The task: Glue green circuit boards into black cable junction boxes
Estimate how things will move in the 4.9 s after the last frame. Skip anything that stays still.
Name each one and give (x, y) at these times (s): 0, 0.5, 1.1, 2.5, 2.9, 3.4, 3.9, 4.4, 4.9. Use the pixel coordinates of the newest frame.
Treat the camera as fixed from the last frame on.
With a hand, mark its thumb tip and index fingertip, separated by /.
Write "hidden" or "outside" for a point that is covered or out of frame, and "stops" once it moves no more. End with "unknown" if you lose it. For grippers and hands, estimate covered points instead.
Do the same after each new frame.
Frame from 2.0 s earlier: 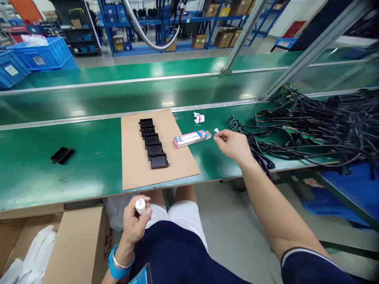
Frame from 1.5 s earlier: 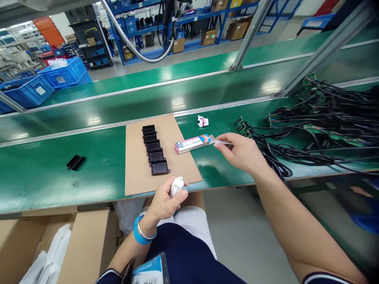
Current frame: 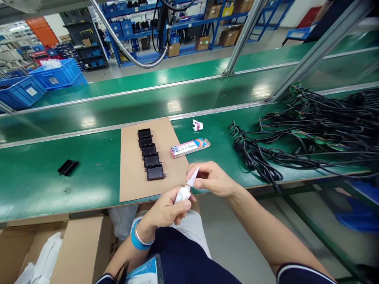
white glue tube: (182, 196) (182, 196) (179, 195) (84, 273) (132, 254) (171, 221) (223, 219) (252, 243) (240, 237)
white pointed glue nozzle: (193, 177) (198, 166) (190, 180) (77, 251) (137, 228) (181, 204) (244, 213) (277, 233) (252, 222)
left hand: (191, 201)/(193, 202) (184, 191)/(193, 194) (187, 193)/(187, 190) (82, 272)/(94, 257) (130, 247)/(145, 248) (174, 216)/(176, 221) (234, 224)/(225, 213) (264, 246)/(250, 241) (251, 234)/(243, 238)
right hand: (193, 187)/(188, 183) (196, 172)/(192, 169) (182, 183)/(187, 186) (117, 224)/(119, 225) (138, 239)/(128, 231) (185, 220)/(180, 212) (258, 229)/(248, 224) (304, 258)/(269, 237) (278, 240)/(257, 228)

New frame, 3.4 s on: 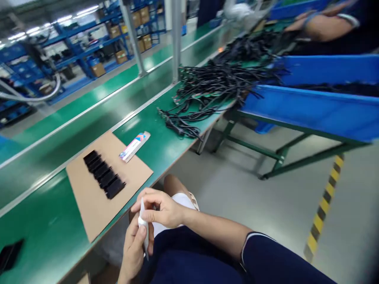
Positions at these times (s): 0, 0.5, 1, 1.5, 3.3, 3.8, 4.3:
white glue tube: (144, 230) (180, 194) (204, 197) (197, 198) (145, 228) (147, 224) (142, 233)
white pointed glue nozzle: (142, 208) (188, 179) (211, 179) (200, 181) (142, 213) hidden hidden
left hand: (143, 224)/(151, 226) (188, 193)/(182, 189) (209, 194)/(205, 197) (201, 191)/(202, 197) (145, 209)/(148, 217) (147, 207)/(148, 213) (142, 212)/(144, 214)
right hand: (140, 223)/(140, 218) (191, 186)/(193, 186) (222, 185)/(208, 185) (211, 183)/(202, 184) unknown

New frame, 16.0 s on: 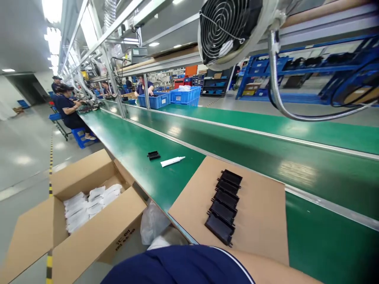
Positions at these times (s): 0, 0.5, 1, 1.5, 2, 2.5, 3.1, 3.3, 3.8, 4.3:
green circuit board with black cables: hidden hidden hidden (276, 47) (298, 96) (256, 160) (245, 192) (250, 174) (239, 169) (243, 162)
green circuit board with black cables: hidden hidden hidden (282, 41) (278, 102) (242, 173) (235, 209) (235, 210) (235, 210) (237, 207)
green circuit board with black cables: hidden hidden hidden (281, 41) (259, 105) (234, 188) (228, 214) stops

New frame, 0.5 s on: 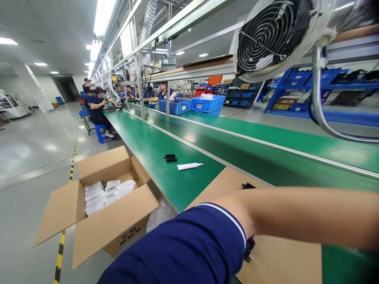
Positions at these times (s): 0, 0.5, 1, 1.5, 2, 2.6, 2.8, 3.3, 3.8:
green circuit board with black cables: hidden hidden (344, 58) (367, 108) (299, 175) (280, 207) (288, 190) (273, 184) (279, 177)
green circuit board with black cables: hidden hidden (353, 53) (339, 112) (279, 186) (263, 223) (264, 224) (264, 224) (267, 221)
green circuit board with black cables: hidden hidden (352, 53) (314, 113) (266, 200) (255, 225) stops

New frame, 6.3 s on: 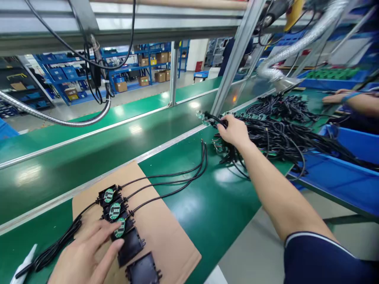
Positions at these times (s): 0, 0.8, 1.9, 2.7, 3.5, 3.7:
green circuit board with black cables: (201, 117) (195, 164) (161, 278) (170, 269) (135, 237) (133, 234)
green circuit board with black cables: (206, 121) (200, 169) outside outside outside outside
left hand: (128, 234)/(130, 219) (263, 208)/(280, 164) outside outside outside outside
right hand: (213, 121)/(218, 122) (225, 204)/(231, 174) (166, 216)/(160, 210) (165, 269)/(171, 271) (133, 250)/(128, 240) (135, 246)/(126, 228)

